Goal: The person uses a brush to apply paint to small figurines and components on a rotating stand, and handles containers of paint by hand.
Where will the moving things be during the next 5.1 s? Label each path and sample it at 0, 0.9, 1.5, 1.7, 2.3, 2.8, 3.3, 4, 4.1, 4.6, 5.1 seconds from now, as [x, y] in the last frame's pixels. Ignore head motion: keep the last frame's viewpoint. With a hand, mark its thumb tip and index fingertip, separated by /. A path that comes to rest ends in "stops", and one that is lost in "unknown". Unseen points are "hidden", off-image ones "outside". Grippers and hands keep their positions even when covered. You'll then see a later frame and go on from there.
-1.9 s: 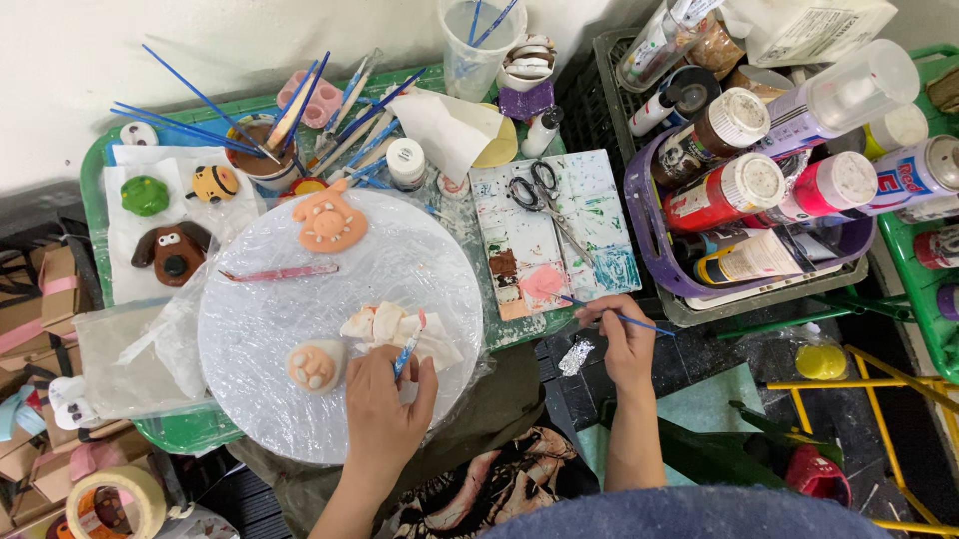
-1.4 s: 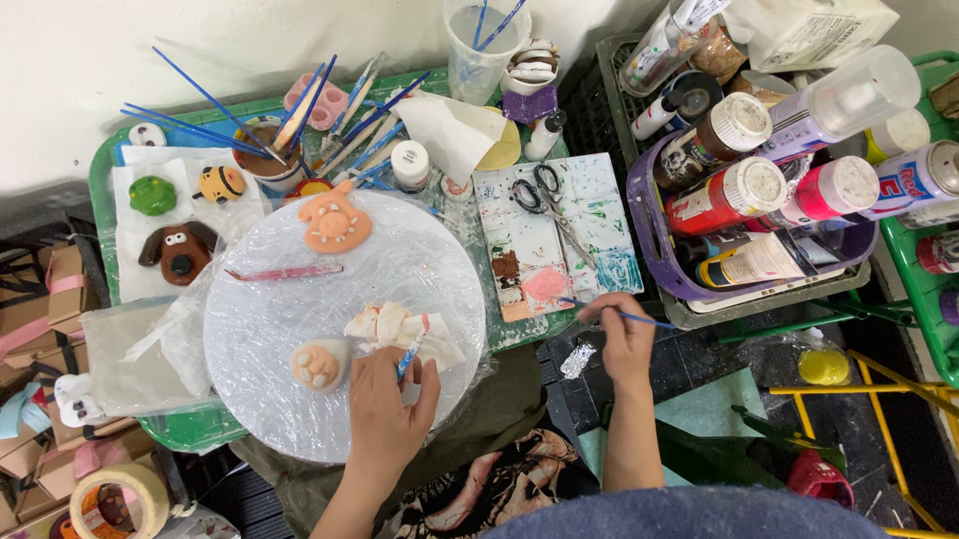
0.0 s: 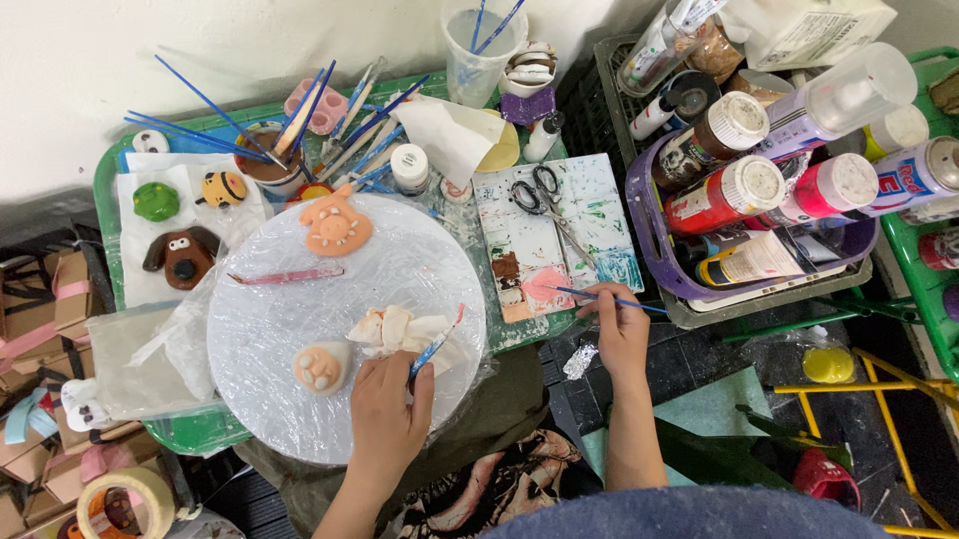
thin dark blue paintbrush: [602, 298] [610, 296] [624, 296] [618, 299] [614, 313] [613, 324] [618, 343] [607, 317] [611, 324] [581, 344] [958, 271]
light blue handled brush: [427, 353] [426, 357] [425, 366] [412, 366] [385, 369] [386, 369] [384, 370] [396, 374] [396, 372] [401, 374] [407, 378]
left hand: [428, 365]/[423, 370] [433, 366]/[422, 364] [433, 370]/[424, 363] [417, 372]/[403, 354] [396, 382]/[372, 374] [395, 383]/[371, 375] [394, 384]/[370, 377] [398, 387]/[379, 382] [397, 386]/[378, 380] [409, 389]/[376, 373] [778, 302]/[775, 260]
right hand: [605, 293]/[592, 292] [615, 291]/[603, 290] [631, 290]/[621, 292] [626, 292]/[616, 294] [613, 312]/[609, 308] [609, 324]/[605, 320] [611, 340]/[600, 340] [627, 324]/[614, 320] [625, 330]/[609, 323] [575, 350]/[555, 343] [878, 248]/[908, 267]

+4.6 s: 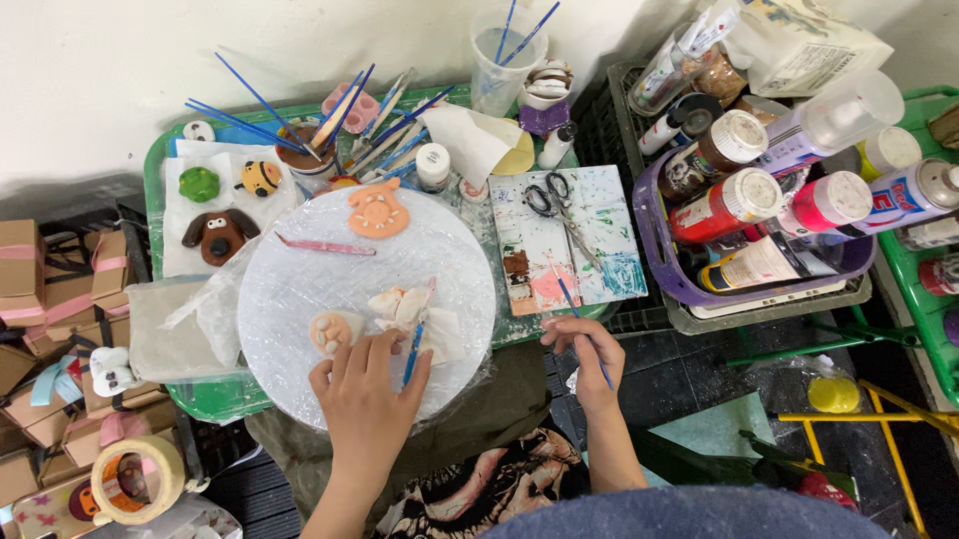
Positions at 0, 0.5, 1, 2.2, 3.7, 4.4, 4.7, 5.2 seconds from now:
thin dark blue paintbrush: [584, 329] [940, 265] [893, 181] [570, 292] [540, 264] [623, 331] [600, 399] [489, 396]
neon pink paint jar: [817, 205] [817, 205] [805, 219] [489, 357] [397, 389] [410, 367] [410, 367] [411, 359]
white jar lid with pink rim: [847, 196] [847, 196] [831, 208] [528, 341] [482, 291] [478, 282] stops
left hand: [423, 354]/[394, 337] [769, 287]/[765, 247] [840, 292]/[812, 241] [511, 405]/[488, 341] [390, 451]/[382, 354] [403, 389]/[376, 327] [401, 380]/[376, 323] [400, 383]/[381, 319]
right hand: [579, 334]/[560, 327] [865, 244]/[892, 261] [813, 203]/[863, 189] [556, 391]/[551, 321] [477, 324]/[514, 278] [650, 360]/[617, 300] [615, 404]/[602, 405] [479, 400]/[470, 388]

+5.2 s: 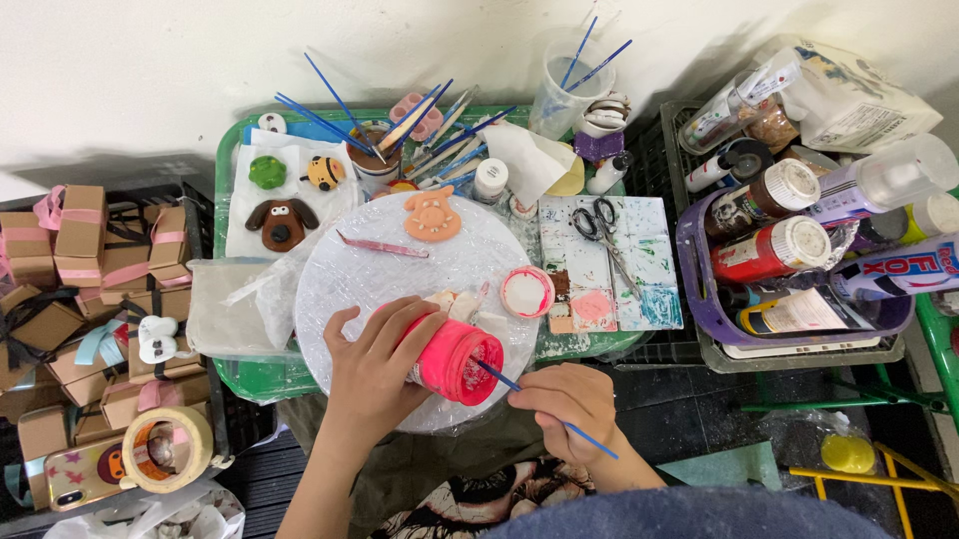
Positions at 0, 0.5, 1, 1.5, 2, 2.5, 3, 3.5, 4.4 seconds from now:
thin dark blue paintbrush: [539, 404] [547, 382] [576, 366] [583, 387] [596, 407] [612, 396] [617, 352] [644, 344] [646, 337]
left hand: [446, 380]/[442, 317] [446, 384]/[442, 314] [440, 375]/[437, 314] [430, 377]/[440, 312] [426, 372]/[442, 313] [429, 373]/[441, 312] [450, 396]/[430, 329] stops
right hand: [530, 406]/[520, 394] [554, 383]/[532, 381] [615, 366]/[584, 367] [600, 385]/[582, 384] [603, 403]/[590, 402] [637, 403]/[611, 393] [661, 345]/[637, 353] [651, 343]/[640, 338] [649, 334]/[638, 330]

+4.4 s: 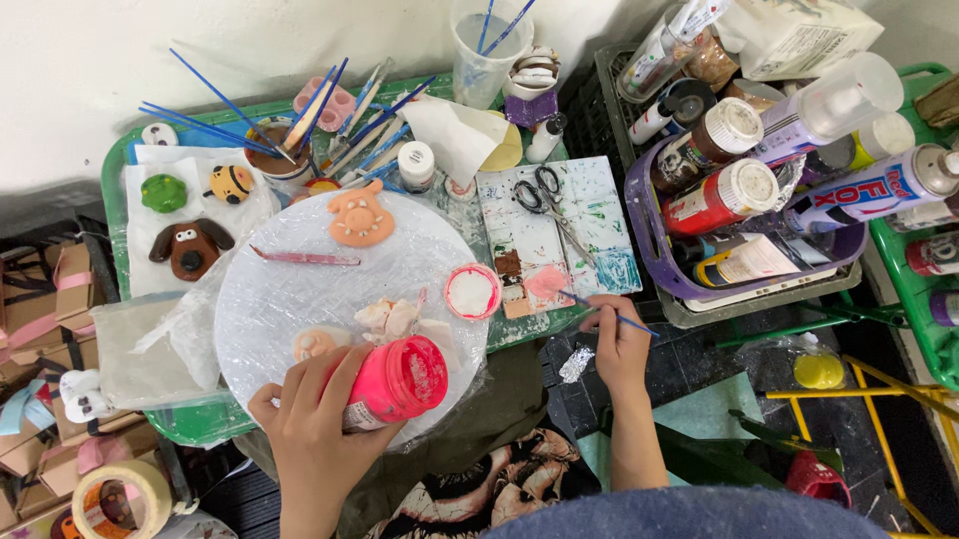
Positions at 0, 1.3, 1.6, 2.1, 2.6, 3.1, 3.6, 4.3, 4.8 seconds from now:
thin dark blue paintbrush: [602, 311] [608, 307] [611, 300] [614, 298] [630, 306] [618, 297] [622, 303] [618, 305] [613, 303]
right hand: [605, 308]/[595, 305] [611, 304]/[597, 303] [622, 294]/[606, 295] [624, 294]/[610, 295] [638, 295]/[622, 298] [630, 287]/[612, 292] [627, 291]/[611, 295] stops

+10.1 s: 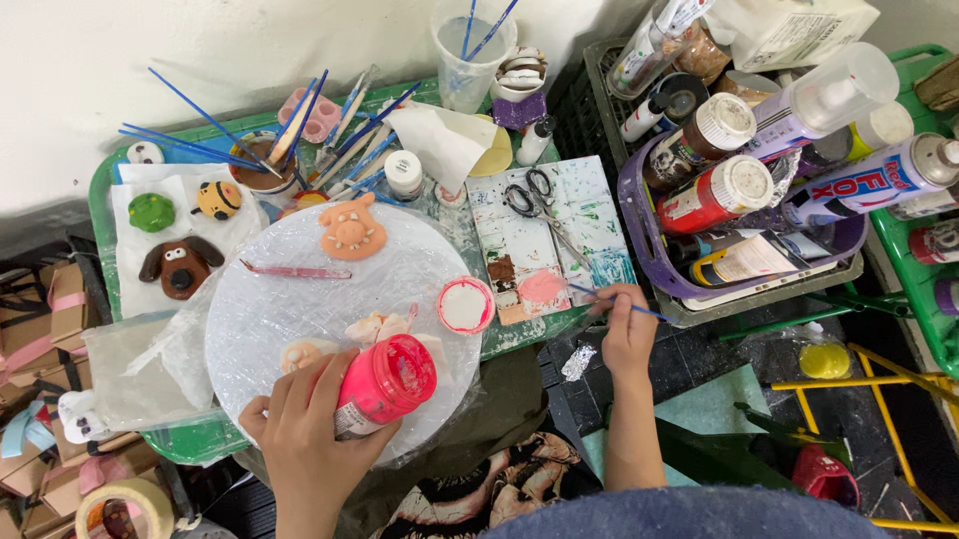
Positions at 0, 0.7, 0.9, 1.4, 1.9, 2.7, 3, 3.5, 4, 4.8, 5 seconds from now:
thin dark blue paintbrush: [611, 299] [610, 303] [599, 306] [604, 302] [608, 302] [613, 320] [614, 325] [617, 300] [595, 303] [385, 393] [383, 394]
neon pink paint jar: [381, 386] [380, 384] [379, 386] [379, 386] [377, 385] [378, 386] [378, 386] [355, 400] [233, 465] [221, 466] [222, 463]
left hand: [398, 412]/[350, 358] [398, 410]/[348, 356] [398, 411]/[351, 357] [398, 409]/[351, 357] [397, 412]/[350, 357] [397, 410]/[350, 356] [397, 411]/[350, 358] [385, 419]/[326, 372] [294, 457]/[203, 439] [275, 469]/[189, 445] [276, 466]/[189, 442]
right hand: [623, 293]/[604, 293] [620, 296]/[600, 299] [605, 300]/[588, 302] [608, 295]/[590, 294] [617, 296]/[597, 296] [613, 319]/[605, 317] [611, 327]/[600, 329] [625, 297]/[609, 291] [619, 297]/[597, 302] [391, 396]/[371, 390] [391, 397]/[369, 391]

